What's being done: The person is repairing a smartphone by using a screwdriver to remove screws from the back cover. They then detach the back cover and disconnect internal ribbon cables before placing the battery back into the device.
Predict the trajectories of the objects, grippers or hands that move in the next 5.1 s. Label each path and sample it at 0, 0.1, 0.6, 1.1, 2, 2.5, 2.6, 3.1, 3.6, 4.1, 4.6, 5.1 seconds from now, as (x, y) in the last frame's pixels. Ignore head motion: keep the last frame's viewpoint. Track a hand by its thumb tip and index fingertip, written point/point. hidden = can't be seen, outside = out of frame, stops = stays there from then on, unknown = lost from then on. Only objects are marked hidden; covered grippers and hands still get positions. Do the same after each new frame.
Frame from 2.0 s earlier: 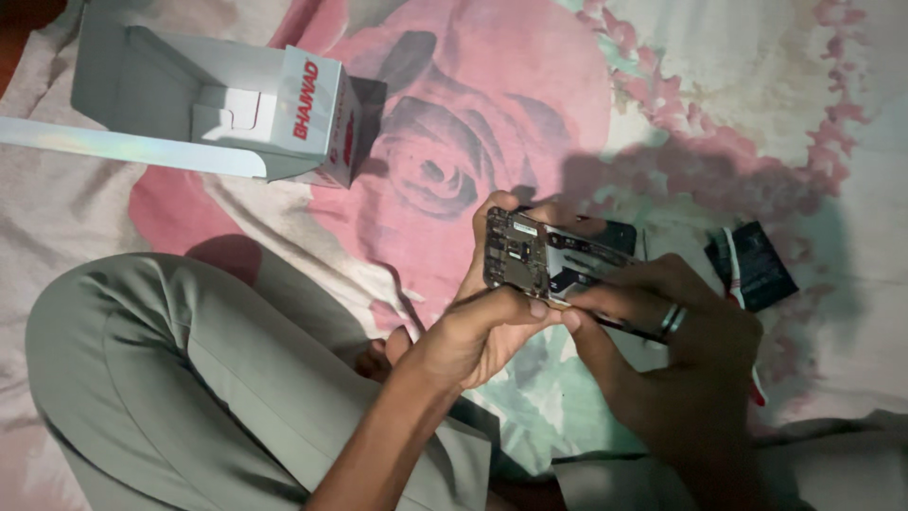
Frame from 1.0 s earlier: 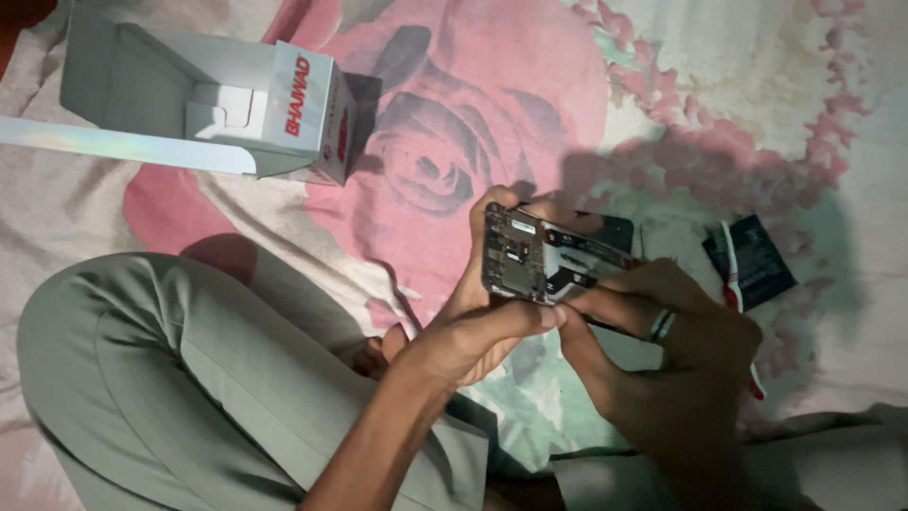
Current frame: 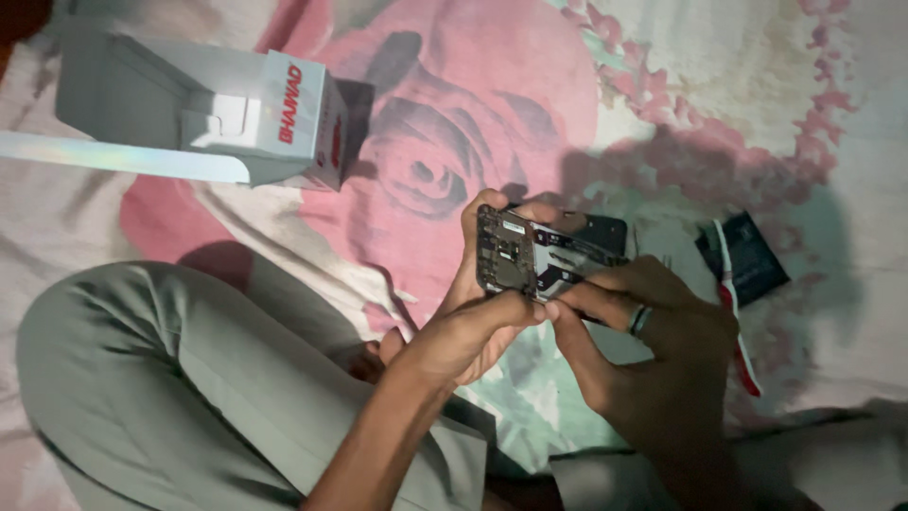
opened smartphone with exposed circuit board: (562, 270) (560, 269) (570, 281) (585, 260) (588, 251) (589, 249) (589, 249) (587, 251) (588, 251) (609, 296) (621, 298) (626, 290)
left hand: (538, 314)/(508, 189) (533, 310)/(505, 186) (525, 326)/(522, 167) (537, 275)/(550, 191) (529, 245)/(558, 187) (537, 241)/(563, 186) (539, 240)/(561, 183) (537, 240)/(562, 182) (536, 241)/(557, 184) (569, 276)/(573, 190) (595, 283)/(599, 197) (593, 304)/(600, 205)
right hand: (556, 310)/(566, 289) (560, 309)/(567, 287) (611, 282)/(616, 256) (637, 272)/(637, 248) (636, 267)/(644, 244) (633, 270)/(642, 246) (631, 266)/(641, 245) (630, 267)/(642, 244) (629, 269)/(642, 243) (625, 301)/(636, 198) (592, 280)/(630, 207) (605, 273)/(657, 206)

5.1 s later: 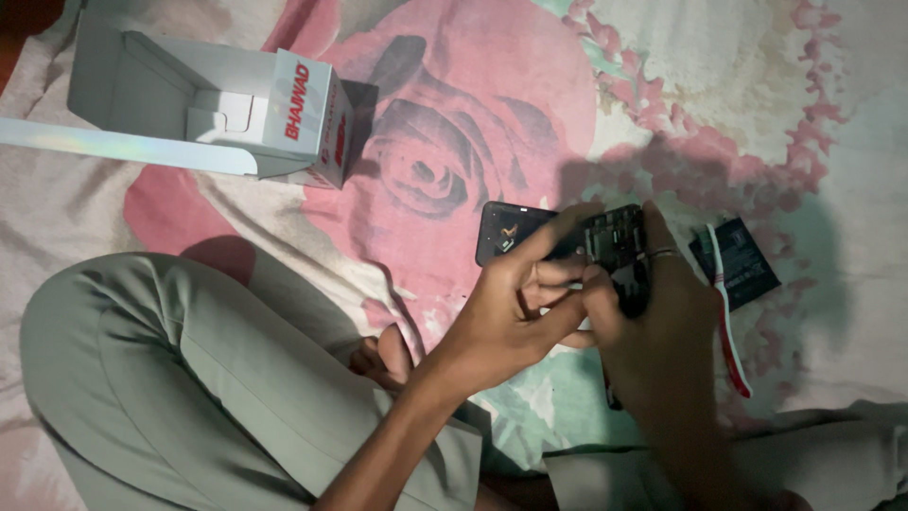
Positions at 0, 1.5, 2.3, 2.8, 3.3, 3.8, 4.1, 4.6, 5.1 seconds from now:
opened smartphone with exposed circuit board: (621, 291) (620, 288) (617, 288) (616, 294) (618, 299) (601, 302) (591, 312) (553, 343) (551, 338)
left hand: (589, 304)/(597, 207) (590, 305)/(607, 214) (585, 304)/(598, 226) (583, 293)/(592, 227) (583, 305)/(585, 222) (568, 300)/(570, 214) (550, 260)/(561, 230) (542, 265)/(556, 251) (559, 287)/(556, 264)
right hand: (600, 273)/(653, 209) (605, 271)/(609, 206) (594, 271)/(603, 208) (592, 286)/(611, 200) (583, 284)/(609, 202) (593, 264)/(602, 197) (598, 273)/(608, 211) (609, 274)/(604, 258) (604, 287)/(600, 269)

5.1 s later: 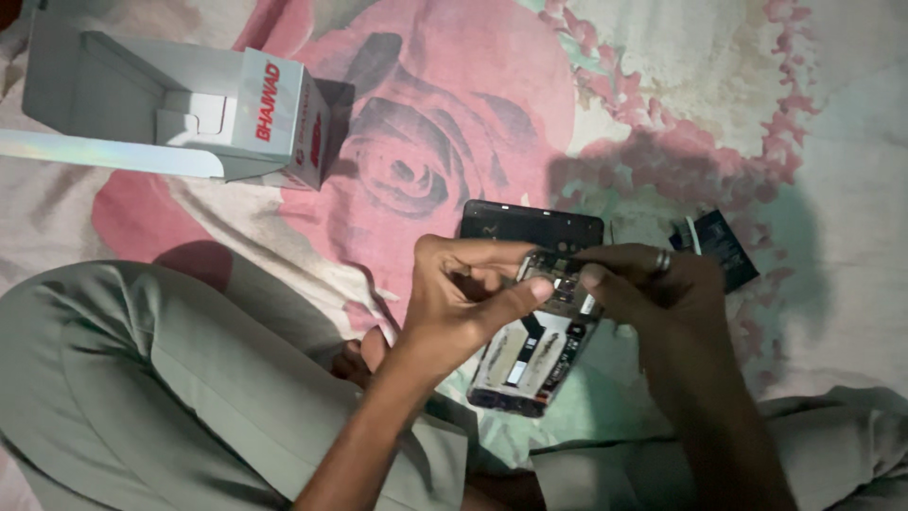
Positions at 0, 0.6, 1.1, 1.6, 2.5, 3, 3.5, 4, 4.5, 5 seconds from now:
opened smartphone with exposed circuit board: (536, 335) (542, 341) (530, 337) (534, 341) (579, 319) (581, 317) (579, 311) (577, 310) (588, 321) (600, 325)
left hand: (542, 283)/(539, 261) (555, 293)/(554, 279) (526, 274)/(533, 254) (544, 289)/(539, 257) (550, 281)/(576, 243) (547, 280)/(570, 241) (545, 274)/(569, 239) (547, 279)/(563, 244) (566, 282)/(578, 254) (565, 317)/(575, 289)
right hand: (587, 282)/(584, 264) (588, 292)/(589, 284) (588, 280)/(579, 284) (591, 274)/(582, 286) (650, 239)/(624, 237) (653, 239)/(626, 239) (651, 237)/(627, 237) (626, 243)/(611, 238) (564, 284)/(617, 223) (579, 290)/(620, 237)

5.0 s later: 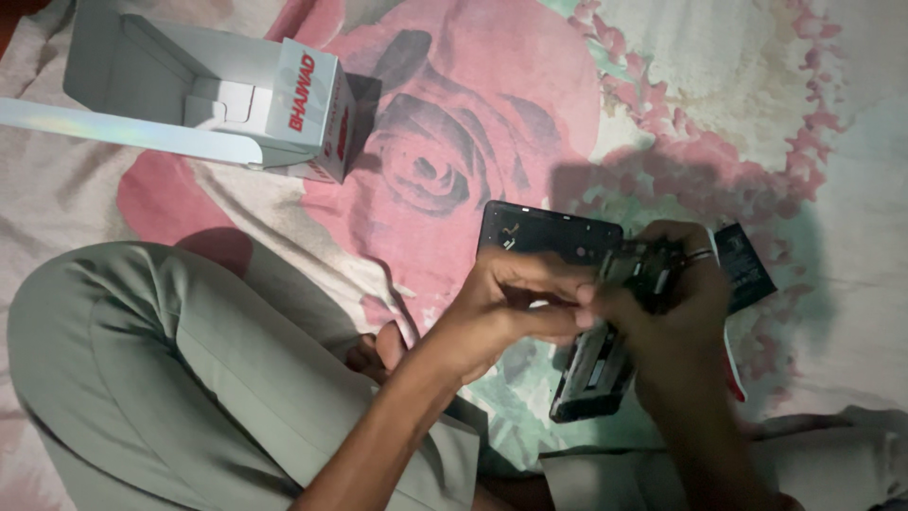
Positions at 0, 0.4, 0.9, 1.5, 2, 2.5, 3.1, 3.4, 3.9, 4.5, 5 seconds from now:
opened smartphone with exposed circuit board: (614, 332) (619, 337) (613, 315) (476, 199) (420, 189) (421, 192) (533, 225) (550, 246) (557, 251) stops
small black sensor module with orange flex cable: (508, 237) (508, 237) (508, 237) (508, 237) (508, 237) (553, 217) (611, 192) (574, 193) (571, 201) stops
left hand: (580, 323)/(591, 295) (575, 334)/(590, 288) (587, 291)/(604, 276) (430, 175)/(501, 161) (378, 174)/(433, 146) (379, 174)/(435, 146) (487, 203)/(543, 202) (507, 213)/(563, 217) (507, 221)/(553, 202) stops
right hand: (595, 296)/(639, 246) (582, 308)/(635, 246) (617, 281)/(660, 241) (642, 270)/(656, 226) (587, 293)/(591, 295) (513, 265)/(509, 259) (635, 193)/(624, 183) (597, 202)/(590, 192) (591, 203)/(588, 195) (592, 209)/(588, 199) (584, 207)/(582, 198)

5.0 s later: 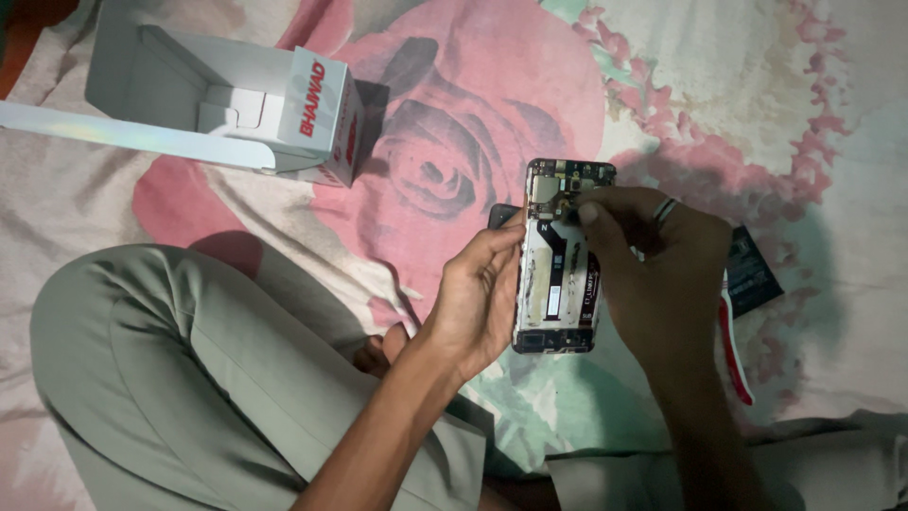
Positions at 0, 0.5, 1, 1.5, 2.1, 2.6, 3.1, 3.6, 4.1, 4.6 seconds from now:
opened smartphone with exposed circuit board: (563, 257) (561, 258) (555, 260) (549, 264) (541, 267) stops
small black sensor module with orange flex cable: (570, 209) (564, 209) (556, 213) (546, 220) (534, 223) stops
left hand: (514, 228)/(563, 202) (510, 215)/(562, 218) (526, 217)/(561, 217) (529, 221)/(559, 216) (522, 221)/(550, 221) (510, 228)/(541, 235) (525, 227)/(555, 234) (516, 233)/(551, 231) (525, 229)/(553, 241) (524, 229)/(550, 239)
right hand: (588, 209)/(586, 201) (586, 210)/(587, 197) (578, 213)/(584, 201) (568, 221)/(572, 205) (547, 233)/(554, 214) (554, 232)/(563, 210) stops

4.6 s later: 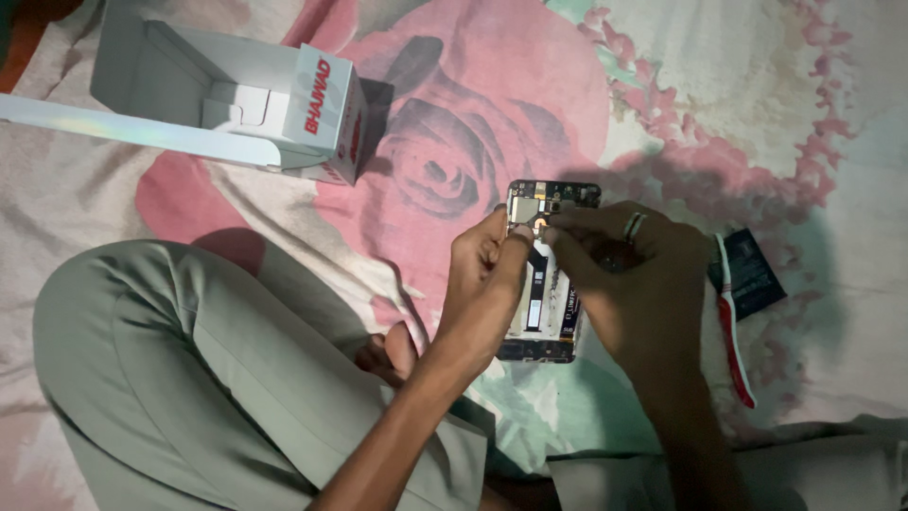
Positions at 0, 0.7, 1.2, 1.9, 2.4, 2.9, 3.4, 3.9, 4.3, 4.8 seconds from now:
left hand: (528, 230)/(554, 240) (533, 231)/(546, 245) (528, 234)/(551, 242) (528, 227)/(544, 248) (520, 238)/(546, 248) (522, 237)/(544, 252) (530, 230)/(547, 252) (533, 226)/(545, 256) (529, 228)/(550, 238) (531, 230)/(550, 231)

